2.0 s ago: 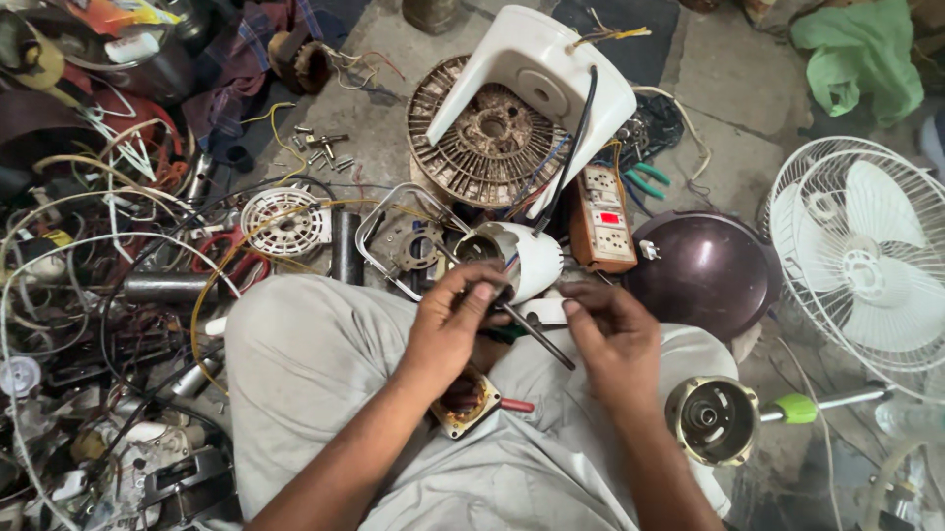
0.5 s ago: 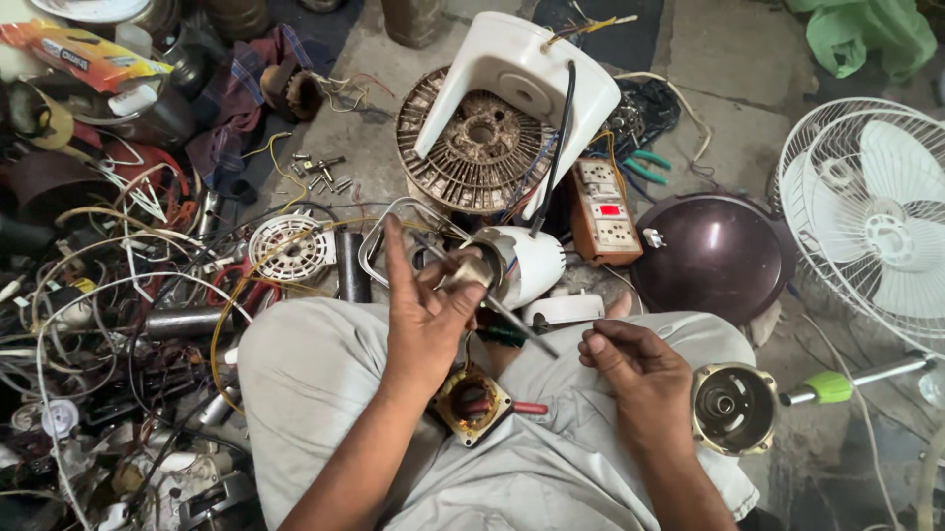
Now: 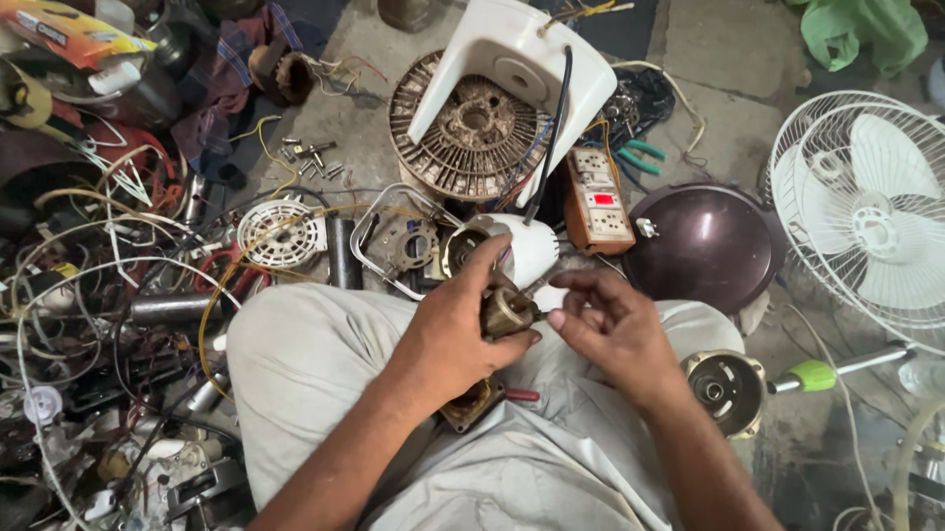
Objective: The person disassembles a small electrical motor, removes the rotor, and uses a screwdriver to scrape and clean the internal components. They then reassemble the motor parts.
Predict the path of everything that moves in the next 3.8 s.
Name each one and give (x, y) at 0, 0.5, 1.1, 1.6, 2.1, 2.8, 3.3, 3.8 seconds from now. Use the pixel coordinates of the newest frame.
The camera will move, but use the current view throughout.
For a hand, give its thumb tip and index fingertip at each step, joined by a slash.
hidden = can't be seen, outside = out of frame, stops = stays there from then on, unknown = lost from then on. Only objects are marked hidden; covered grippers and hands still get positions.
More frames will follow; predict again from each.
metal rotor with shaft: (505, 311) (510, 329) (508, 327) (506, 320) (501, 323) (497, 321) (344, 230) (267, 241)
left hand: (530, 344)/(502, 232) (517, 368)/(537, 248) (490, 335)/(534, 266) (480, 324)/(526, 255) (488, 325)/(534, 263) (480, 328)/(518, 251) (349, 217)/(332, 190) (226, 217)/(265, 219)
right hand: (555, 320)/(558, 285) (535, 342)/(538, 319) (536, 332)/(546, 340) (538, 348)/(544, 321) (528, 340)/(535, 325) (532, 337)/(537, 319) (612, 292)/(602, 290) (401, 208)/(396, 208)

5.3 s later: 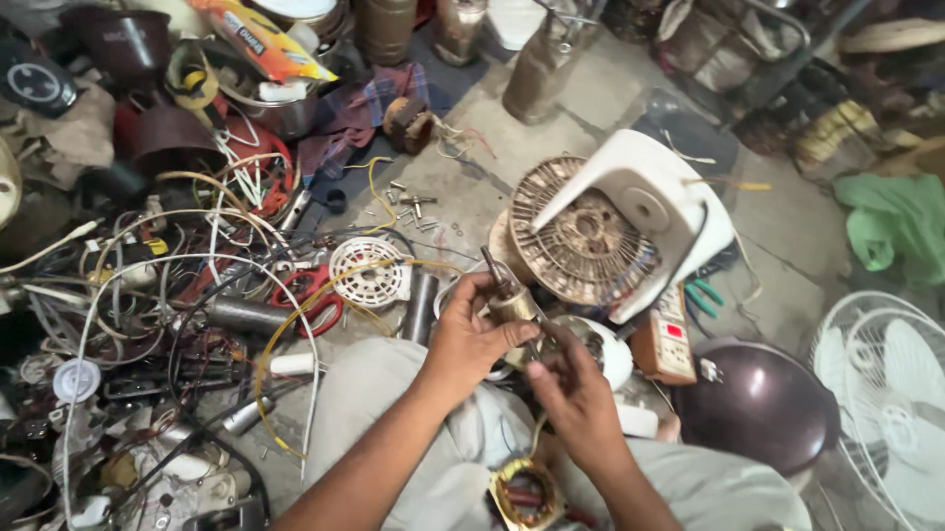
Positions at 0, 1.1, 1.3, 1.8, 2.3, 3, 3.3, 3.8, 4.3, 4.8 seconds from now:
metal rotor with shaft: (514, 308) (611, 380) (608, 375) (605, 369) (592, 365) (566, 361) (561, 352) (571, 347) (574, 342) (576, 341)
metal motor housing with cream gearbox: (555, 339) (560, 344) (565, 340) (580, 344) (572, 342) (552, 343) (544, 334) (543, 331) stops
left hand: (529, 326)/(506, 282) (555, 324)/(537, 317) (556, 323)/(550, 320) (572, 342)/(561, 316) (585, 361)/(575, 326) (526, 302)/(552, 316) (522, 303)/(516, 312) (509, 301)/(526, 307) (511, 297)/(534, 311) (527, 295)/(530, 319)
right hand: (532, 369)/(545, 329) (613, 405)/(630, 375) (615, 398)/(629, 367) (610, 394)/(625, 367) (601, 391)/(618, 378) (598, 399)/(588, 381) (636, 408)/(612, 432) (645, 405)/(649, 390) (688, 387)/(650, 421) (663, 381)/(662, 380)

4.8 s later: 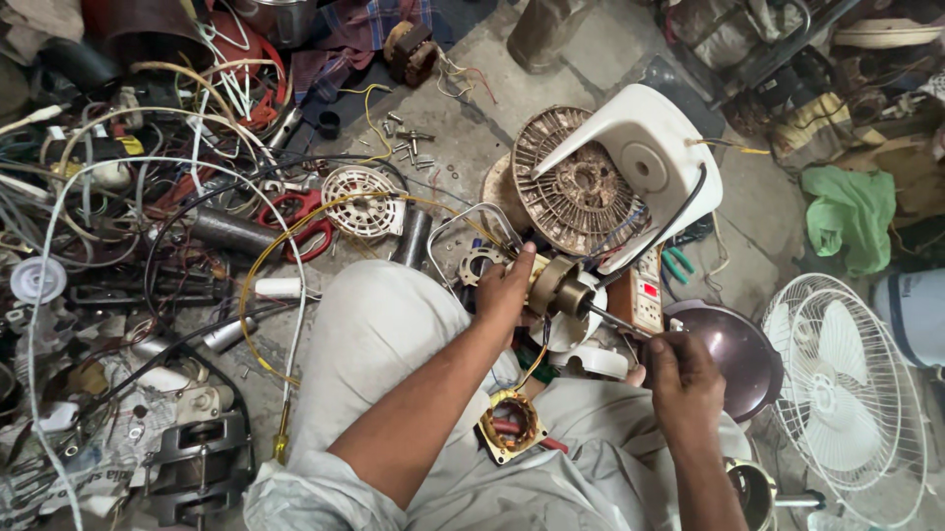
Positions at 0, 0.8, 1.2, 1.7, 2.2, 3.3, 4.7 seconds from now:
metal rotor with shaft: (574, 298) (575, 299) (572, 300) (570, 298) (572, 308) (663, 335) (570, 326)
metal motor housing with cream gearbox: (549, 283) (548, 286) (544, 287) (541, 286) (539, 294) (527, 274) (551, 303)
oil bottle with red nozzle: hidden hidden hidden hidden hidden outside (733, 341)
left hand: (530, 248)/(527, 274) (525, 246)/(523, 270) (522, 248)/(522, 274) (517, 248)/(520, 273) (510, 258)/(520, 284) (514, 248)/(528, 250) (532, 259)/(522, 288)
right hand: (658, 341)/(655, 340) (683, 331)/(665, 366) (660, 336)/(666, 326) (687, 326)/(668, 348) (661, 346)/(662, 334) (685, 363)/(698, 360) (717, 354)/(733, 320)

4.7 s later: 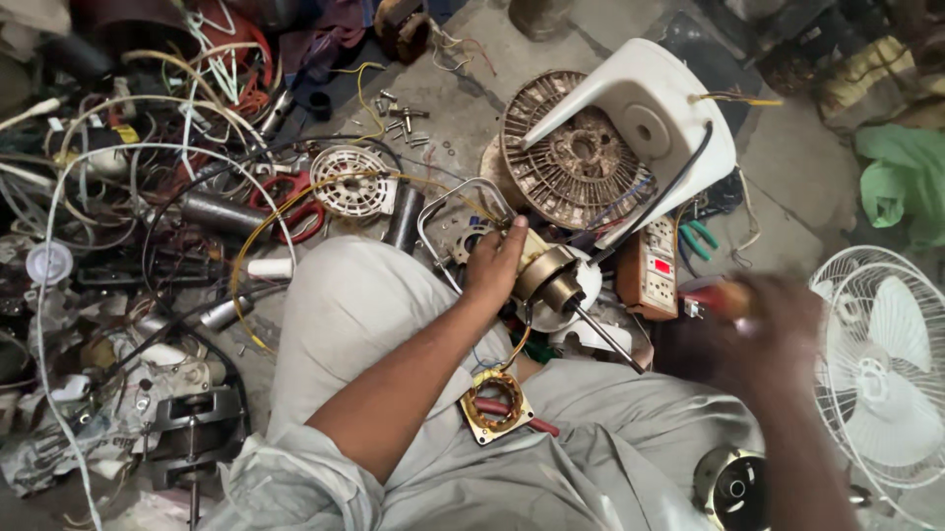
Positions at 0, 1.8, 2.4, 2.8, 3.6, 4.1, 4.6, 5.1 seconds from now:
metal rotor with shaft: (563, 294) (556, 255) (533, 251) (537, 254) (557, 269) (565, 270) (554, 263) (546, 262)
oil bottle with red nozzle: (723, 299) (688, 235) hidden hidden hidden hidden hidden hidden
left hand: (520, 223)/(514, 255) (500, 226)/(527, 239) (509, 238)/(543, 265) (507, 247)/(539, 265) (506, 259)/(542, 268) (513, 252)/(547, 268) (513, 243)/(538, 257) (514, 242)/(542, 258)
right hand: (722, 322)/(738, 283) (661, 258)/(695, 214) unknown

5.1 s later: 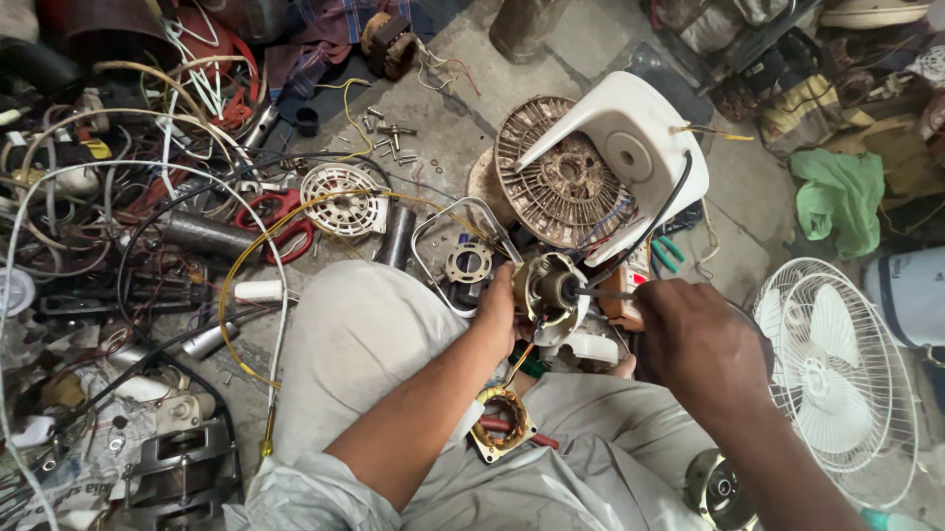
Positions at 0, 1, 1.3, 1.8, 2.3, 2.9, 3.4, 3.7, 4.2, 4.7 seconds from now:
metal rotor with shaft: (558, 291) (559, 293) (560, 290) (574, 307) (602, 327) hidden hidden hidden hidden hidden
left hand: (509, 264)/(535, 279) (505, 263)/(532, 271) (508, 263)/(530, 274) (518, 265)/(528, 280) (511, 260)/(527, 273) (509, 265)/(538, 273) (514, 266)/(537, 280) (520, 266)/(537, 280) stops
right hand: (649, 317)/(648, 295) (632, 300)/(651, 307) (644, 310)/(656, 306) (564, 343)/(597, 295) (588, 347)/(609, 314) outside outside outside (589, 354)/(584, 305) (585, 346)/(579, 316)

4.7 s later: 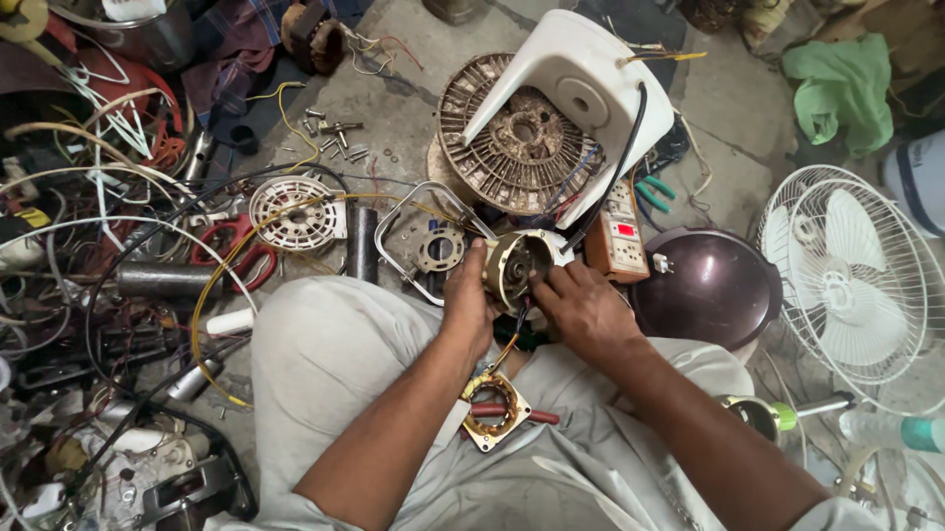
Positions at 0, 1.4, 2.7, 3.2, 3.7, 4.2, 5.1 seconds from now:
metal motor housing with cream gearbox: (515, 268) (504, 272) (490, 267) (474, 294) (465, 300) (485, 302) (517, 340)
left hand: (477, 244)/(501, 249) (460, 243)/(490, 243) (444, 237)/(456, 224) (428, 276)/(442, 259) (420, 273)/(438, 267) (444, 274)/(457, 275) (503, 326)/(500, 298)
right hand: (550, 311)/(538, 281) (554, 318)/(541, 287) (474, 380)/(484, 364) (496, 334)/(497, 321) (501, 323)/(507, 314) (497, 340)/(505, 332) (527, 322)/(514, 312)

